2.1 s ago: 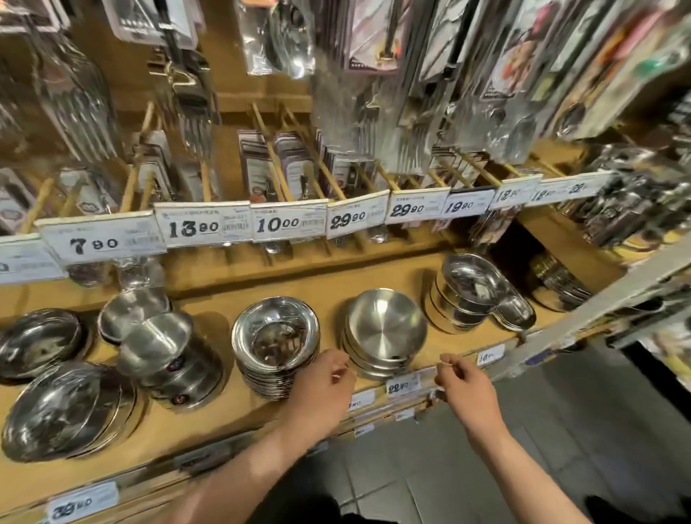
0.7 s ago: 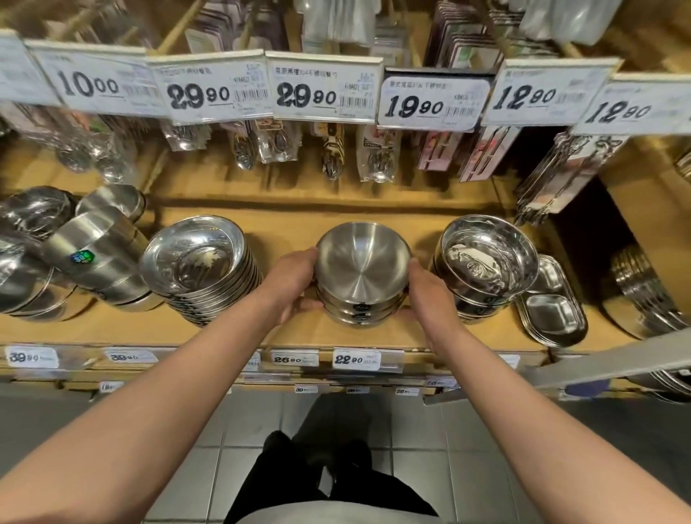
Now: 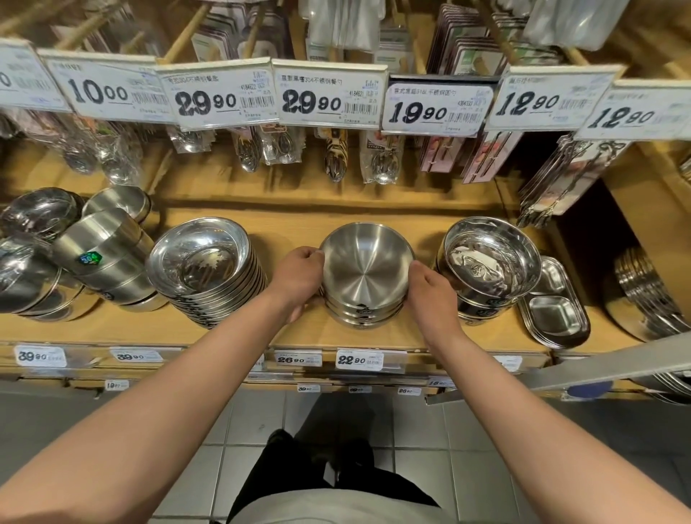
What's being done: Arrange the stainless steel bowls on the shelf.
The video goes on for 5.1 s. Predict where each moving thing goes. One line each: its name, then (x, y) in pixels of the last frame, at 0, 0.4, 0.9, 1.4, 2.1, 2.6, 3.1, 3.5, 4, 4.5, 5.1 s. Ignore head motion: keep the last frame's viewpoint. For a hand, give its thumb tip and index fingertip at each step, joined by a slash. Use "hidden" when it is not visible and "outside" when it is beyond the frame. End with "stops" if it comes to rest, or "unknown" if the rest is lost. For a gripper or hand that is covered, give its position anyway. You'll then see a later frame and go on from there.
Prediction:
tall stack of shiny rimmed bowls: (207, 270) (207, 270) (207, 270) (207, 270) (207, 270) (214, 273) (215, 268) (239, 260) stops
left hand: (319, 250)/(331, 256) (320, 253)/(331, 264) (320, 254)/(330, 265) (309, 271)/(318, 276) (154, 317)/(165, 319) (147, 253)/(178, 268) (170, 247)/(200, 254) (192, 238)/(217, 242) (124, 272)/(140, 280) (23, 302)/(34, 300) (10, 214)/(25, 217)
right hand: (415, 266)/(395, 281) (417, 267)/(404, 291) (416, 266)/(400, 289) (483, 320)/(460, 328) (283, 303)/(279, 304) (229, 242)/(242, 243) (240, 238)/(219, 243) (267, 236)/(241, 244) (279, 266)/(284, 264) (183, 302)/(172, 308) (99, 223)/(145, 221)

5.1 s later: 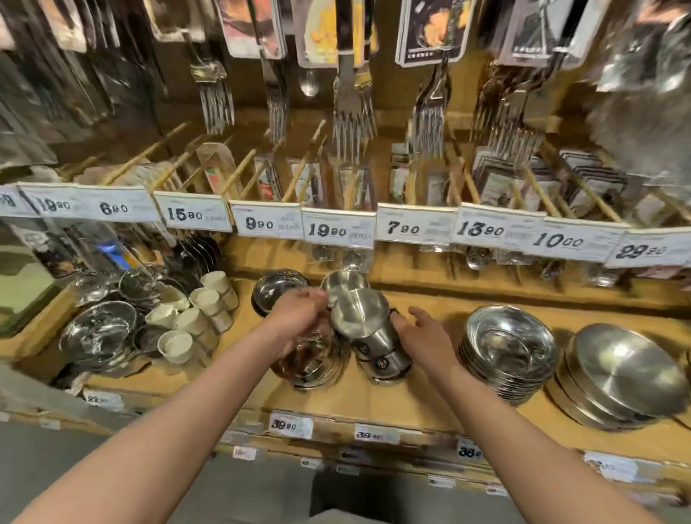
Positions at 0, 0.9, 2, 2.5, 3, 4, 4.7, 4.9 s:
small brushed steel bowl with stickers: (362, 317) (361, 306) (384, 319) (388, 325) (389, 327) (394, 331) stops
left hand: (324, 300)/(330, 302) (341, 296)/(342, 281) (368, 311)/(356, 293) (368, 304)/(360, 304) (370, 311)/(362, 317) (378, 334)/(376, 335) (383, 321)/(375, 310) (390, 322)/(386, 322)
right hand: (393, 312)/(405, 309) (398, 330)/(395, 332) (408, 320)/(403, 314) (414, 327)/(414, 348) (410, 329)/(413, 342) (418, 316)/(408, 332) (428, 328)/(413, 330) (429, 334)/(414, 335)

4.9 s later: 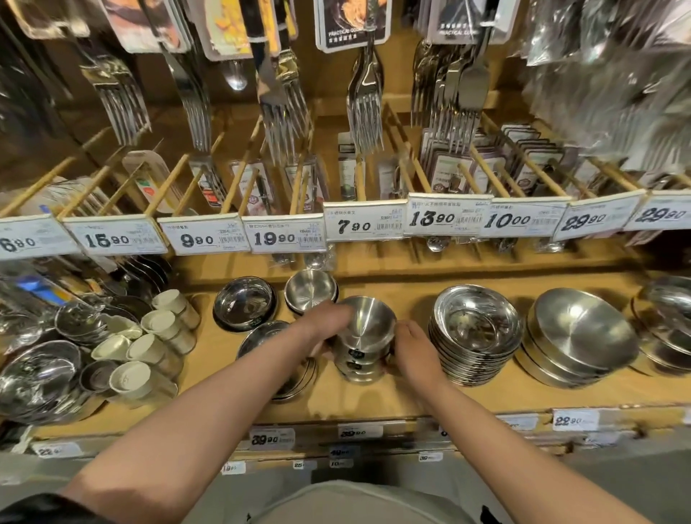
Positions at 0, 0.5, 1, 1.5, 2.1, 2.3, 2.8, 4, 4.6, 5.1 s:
stack of small brushed steel bowls: (363, 349) (369, 349) (375, 348) stops
small brushed steel bowl with stickers: (365, 324) (374, 325) stops
left hand: (359, 319)/(355, 319) (370, 308)/(370, 323) (366, 300)/(372, 318) (372, 304)/(372, 322) (363, 319)/(354, 315) (365, 315)/(355, 319) (357, 320)/(355, 320) (353, 303)/(365, 321) (355, 297)/(369, 317) (324, 335)/(334, 341)
right hand: (399, 324)/(384, 328) (403, 312)/(382, 322) (409, 315)/(386, 323) (412, 320)/(392, 328) (406, 323)/(394, 330) (407, 320)/(396, 327) (410, 322)/(399, 332) (415, 317)/(391, 322) (414, 316)/(389, 322) (425, 353)/(411, 362)

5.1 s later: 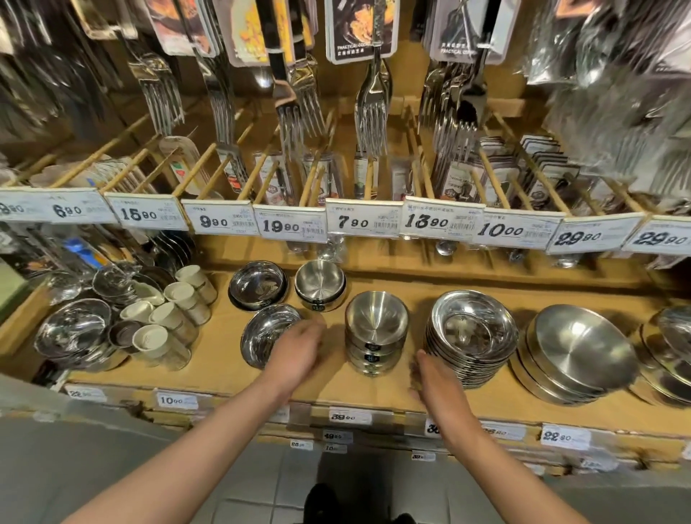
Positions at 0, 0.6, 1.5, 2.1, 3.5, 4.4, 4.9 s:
stack of polished steel bowls: (271, 336) (271, 336) (276, 340) (276, 341) (279, 341) (253, 338) (254, 345)
left hand: (322, 321)/(332, 328) (241, 347)/(246, 350) (254, 318)/(245, 335) (257, 310)/(242, 329) (246, 301)/(263, 322) (205, 310)/(222, 321) (224, 284)/(224, 286)
right hand: (417, 351)/(403, 357) (307, 329)/(319, 322) (303, 333)/(301, 340) (304, 344)/(298, 354) (306, 326)/(289, 326) (280, 312)/(271, 313) (274, 273)/(277, 282)

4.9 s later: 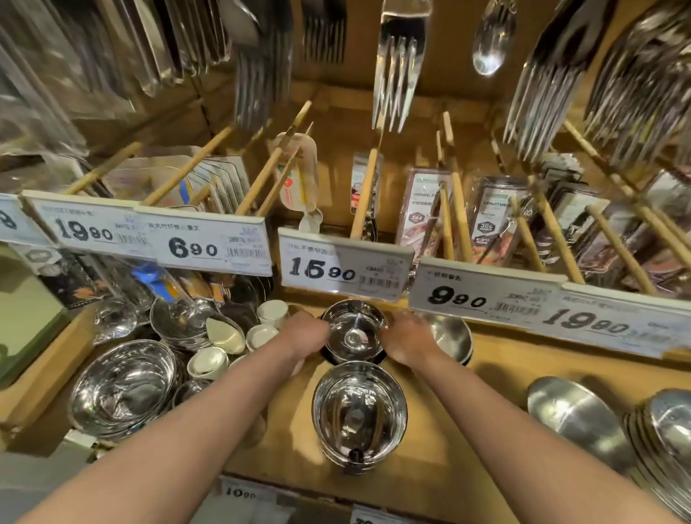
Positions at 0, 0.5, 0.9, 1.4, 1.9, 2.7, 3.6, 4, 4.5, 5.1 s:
polished steel bowl: (353, 328) (353, 322) (360, 327) (359, 383) (359, 395) (358, 403) stops
shiny wide-rimmed steel bowl: hidden (349, 351) (349, 351) (349, 351) (349, 351) (360, 329) (346, 319) (321, 317) (309, 314) (446, 366)
small brushed steel bowl with stickers: (447, 336) (447, 336) (447, 336) (447, 336) (447, 336) (436, 339) (431, 387) (434, 402) (449, 385) (565, 394)
small polished steel bowl: (436, 357) (436, 357) (436, 357) (436, 357) (436, 357) (429, 357) (428, 407) (439, 419) stops
left hand: (321, 333)/(322, 336) (314, 319)/(325, 312) (312, 308)/(326, 303) (321, 359)/(330, 346) (318, 381)/(331, 362) (330, 327)/(323, 317) (318, 313)/(313, 315) (293, 308)/(287, 309) (273, 306)/(269, 319) (373, 344)/(378, 333)
right hand: (388, 324)/(385, 333) (383, 317)/(383, 308) (395, 326)/(400, 318) (397, 404)/(407, 400) (401, 424)/(406, 415) (445, 353)/(468, 361) (447, 409)/(457, 406) (456, 426)/(459, 426) (465, 398)/(475, 408) (591, 416)/(570, 407)

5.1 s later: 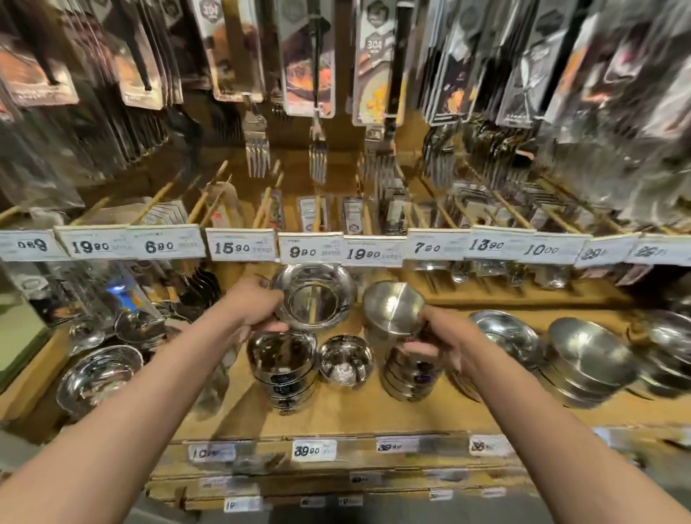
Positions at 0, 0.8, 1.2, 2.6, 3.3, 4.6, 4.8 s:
shiny wide-rimmed steel bowl: (313, 296) (374, 312) (357, 304) (459, 314) (553, 312) (525, 329) (534, 336)
small brushed steel bowl with stickers: (393, 310) (446, 333) (428, 323) hidden (433, 326) stops
left hand: (282, 304)/(285, 297) (351, 326)/(347, 320) (327, 320)/(328, 311) (430, 315)/(434, 309) (537, 285)/(515, 285) (493, 319)/(497, 319) (501, 314)/(513, 308)
right hand: (412, 322)/(403, 320) (466, 333)/(467, 336) (442, 330)/(445, 333) (511, 312)/(503, 319) (589, 319)/(575, 306) (556, 304)/(542, 306) (561, 301)/(541, 304)

